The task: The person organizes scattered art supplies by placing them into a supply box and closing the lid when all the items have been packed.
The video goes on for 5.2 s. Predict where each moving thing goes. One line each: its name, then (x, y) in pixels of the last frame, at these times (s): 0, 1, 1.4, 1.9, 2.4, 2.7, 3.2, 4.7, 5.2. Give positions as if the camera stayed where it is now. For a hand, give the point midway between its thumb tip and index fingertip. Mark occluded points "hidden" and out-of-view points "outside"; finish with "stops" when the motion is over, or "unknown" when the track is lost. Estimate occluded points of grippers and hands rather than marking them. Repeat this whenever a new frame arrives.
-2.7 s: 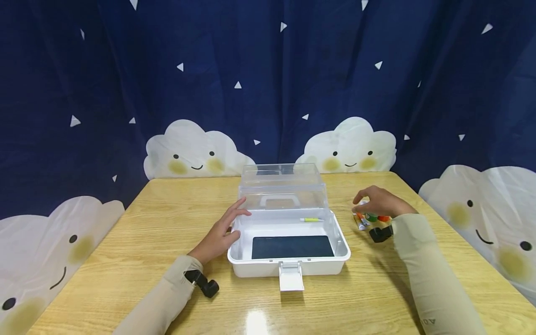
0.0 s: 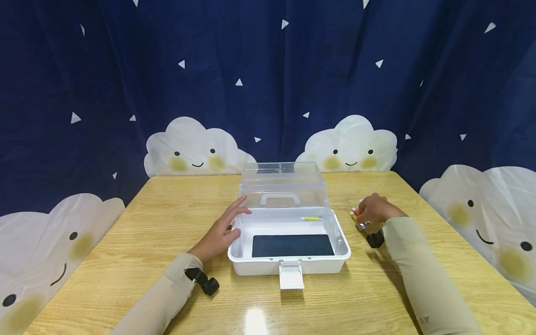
ochre yellow paint tube: (357, 220) (355, 220) (354, 220) (354, 220) (354, 218) (354, 213) (352, 208) (343, 191) (336, 187)
right hand: (360, 220) (359, 223) (359, 223) (362, 222) (361, 220) (362, 216) (359, 212) (348, 195) (342, 192)

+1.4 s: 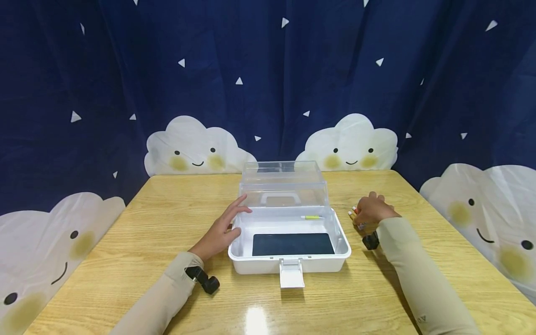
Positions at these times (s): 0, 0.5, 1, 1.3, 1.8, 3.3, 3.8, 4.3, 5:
ochre yellow paint tube: (354, 219) (354, 219) (354, 217) (354, 212) (353, 207) (343, 189) (337, 186) (326, 191) (316, 197)
right hand: (359, 221) (362, 221) (362, 219) (362, 215) (359, 211) (349, 194) (342, 191) (332, 194) (322, 200)

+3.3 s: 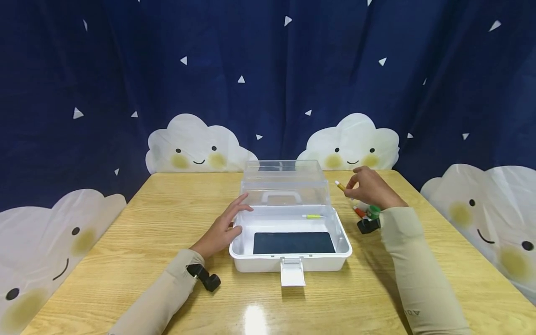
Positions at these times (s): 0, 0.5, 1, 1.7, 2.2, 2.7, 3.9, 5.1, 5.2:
ochre yellow paint tube: (344, 189) (338, 186) (327, 190) (317, 196) (314, 201) (312, 204) (308, 206) stops
right hand: (350, 193) (343, 190) (333, 193) (323, 199) (319, 203) (317, 207) (313, 207) stops

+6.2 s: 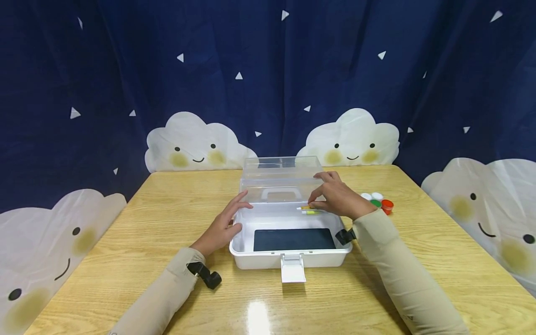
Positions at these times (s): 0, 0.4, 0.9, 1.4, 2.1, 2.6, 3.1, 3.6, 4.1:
right hand: (312, 206) (313, 205) (318, 202) (324, 197) (333, 192) (341, 190) (347, 192) (352, 194) (356, 197)

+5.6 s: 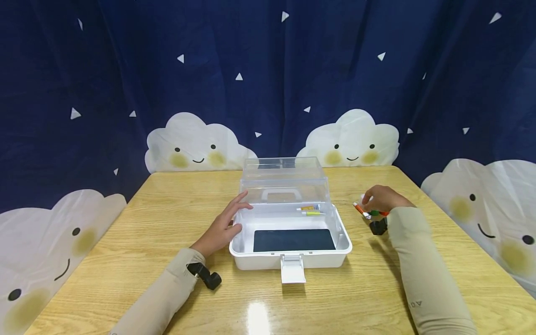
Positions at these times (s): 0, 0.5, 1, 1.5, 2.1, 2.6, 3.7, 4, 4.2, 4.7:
orange-red paint tube: (361, 209) (361, 209) (361, 209) (358, 210) (356, 211) (356, 211) (357, 211) (358, 207) (358, 204) (354, 198)

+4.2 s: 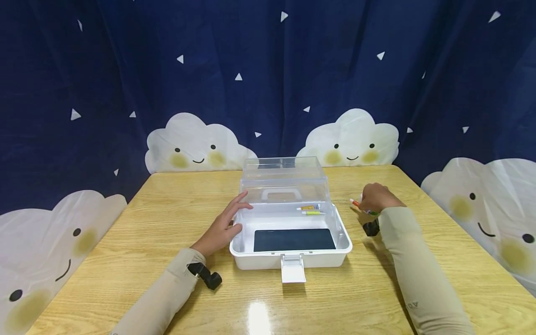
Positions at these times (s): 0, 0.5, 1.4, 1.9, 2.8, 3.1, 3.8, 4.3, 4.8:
orange-red paint tube: (358, 204) (354, 197) (346, 186) (343, 181) (330, 181) (326, 183) (318, 187) (315, 189) (313, 191)
right hand: (366, 208) (361, 202) (353, 190) (349, 186) (336, 185) (331, 188) (323, 192) (320, 193) (319, 194)

